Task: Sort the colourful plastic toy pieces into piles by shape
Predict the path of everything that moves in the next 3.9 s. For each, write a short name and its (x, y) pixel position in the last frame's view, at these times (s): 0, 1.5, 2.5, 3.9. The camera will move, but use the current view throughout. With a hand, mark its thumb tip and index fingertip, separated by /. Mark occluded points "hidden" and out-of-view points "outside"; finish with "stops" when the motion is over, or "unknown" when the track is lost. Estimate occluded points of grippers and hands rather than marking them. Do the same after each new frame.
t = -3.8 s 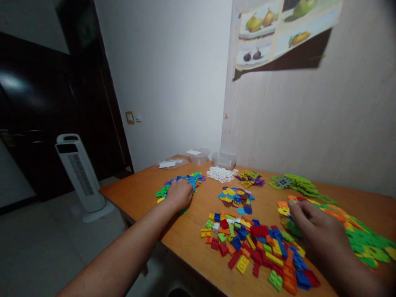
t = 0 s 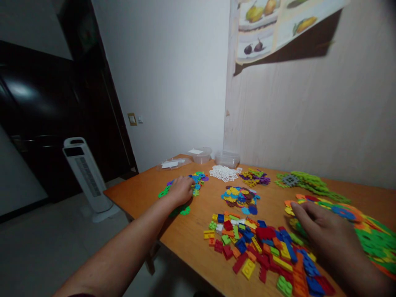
left hand: (190, 189)/(194, 188) (206, 186)/(205, 189) (189, 192)/(191, 191) (193, 196)/(192, 194)

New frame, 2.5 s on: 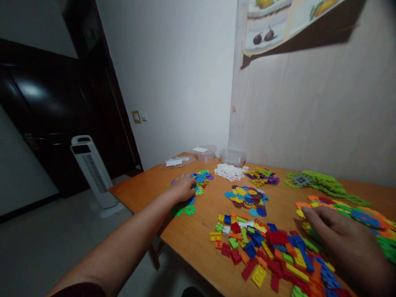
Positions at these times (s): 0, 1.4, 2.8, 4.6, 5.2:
left hand: (193, 191)/(196, 189) (198, 196)/(196, 193) (189, 192)/(189, 192) (227, 194)/(226, 197) (245, 228)/(244, 210)

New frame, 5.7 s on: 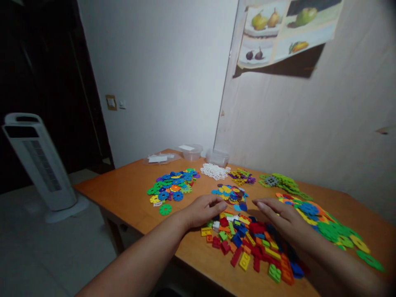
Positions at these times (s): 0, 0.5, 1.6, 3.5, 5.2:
left hand: (227, 205)/(226, 209) (219, 193)/(222, 206) (209, 183)/(212, 194) (172, 172)/(178, 174) (199, 181)/(198, 187)
right hand: (259, 206)/(252, 206) (239, 200)/(242, 207) (214, 189)/(218, 196) (194, 190)/(200, 193) (266, 183)/(267, 180)

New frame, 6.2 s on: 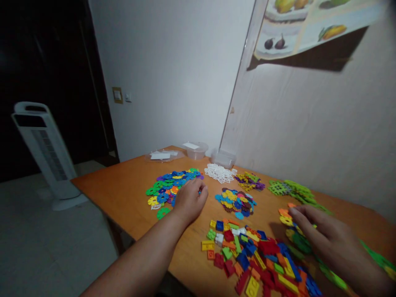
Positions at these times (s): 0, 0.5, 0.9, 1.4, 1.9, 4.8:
green snowflake disc: (163, 213) (163, 213) (163, 213) (163, 213) (163, 213) (201, 203)
left hand: (205, 189)/(203, 195) (198, 181)/(197, 187) (183, 172)/(181, 176) (170, 177)/(172, 178) (171, 176)/(175, 172) (194, 210)/(194, 211)
right hand: (292, 217)/(288, 219) (300, 247)/(297, 243) (294, 240)/(302, 254) (300, 245)/(294, 241) (306, 242)/(296, 235) (289, 234)/(287, 239)

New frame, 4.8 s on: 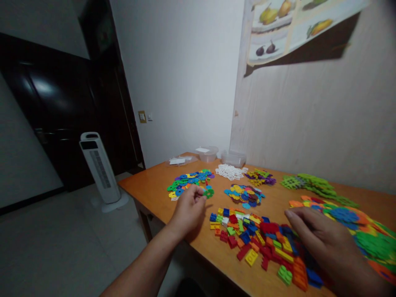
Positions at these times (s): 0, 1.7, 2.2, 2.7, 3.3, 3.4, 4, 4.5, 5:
blue snowflake disc: hidden hidden hidden hidden (283, 206) (297, 201) hidden hidden hidden
left hand: (204, 199)/(204, 199) (180, 195)/(181, 189) (179, 193)/(182, 190) (195, 184)/(198, 185) (275, 205)/(281, 204) (265, 203)/(270, 202) (188, 194)/(191, 193) (197, 195)/(193, 197) (198, 185)/(196, 189)

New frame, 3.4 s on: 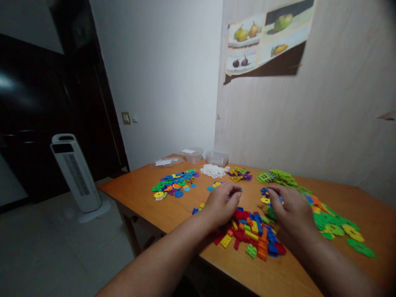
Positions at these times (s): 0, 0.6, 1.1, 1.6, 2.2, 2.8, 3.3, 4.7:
blue snowflake disc: hidden hidden hidden hidden (254, 195) (299, 196) hidden hidden
pile of colourful building bricks: (244, 233) (244, 233) (244, 233) (244, 233) (244, 233) (244, 233) (234, 227) (230, 226)
left hand: (239, 195)/(243, 194) (173, 194)/(176, 192) (182, 194)/(178, 196) (183, 184)/(181, 188) (252, 190)/(251, 196) (209, 182)/(209, 185) (215, 207)/(214, 195) (223, 236)/(223, 204)
right hand: (271, 194)/(268, 192) (297, 195)/(302, 199) (295, 192)/(296, 193) (277, 191)/(279, 190) (258, 198)/(254, 202) (304, 193)/(307, 205) (257, 227)/(250, 206) (245, 226)/(241, 205)

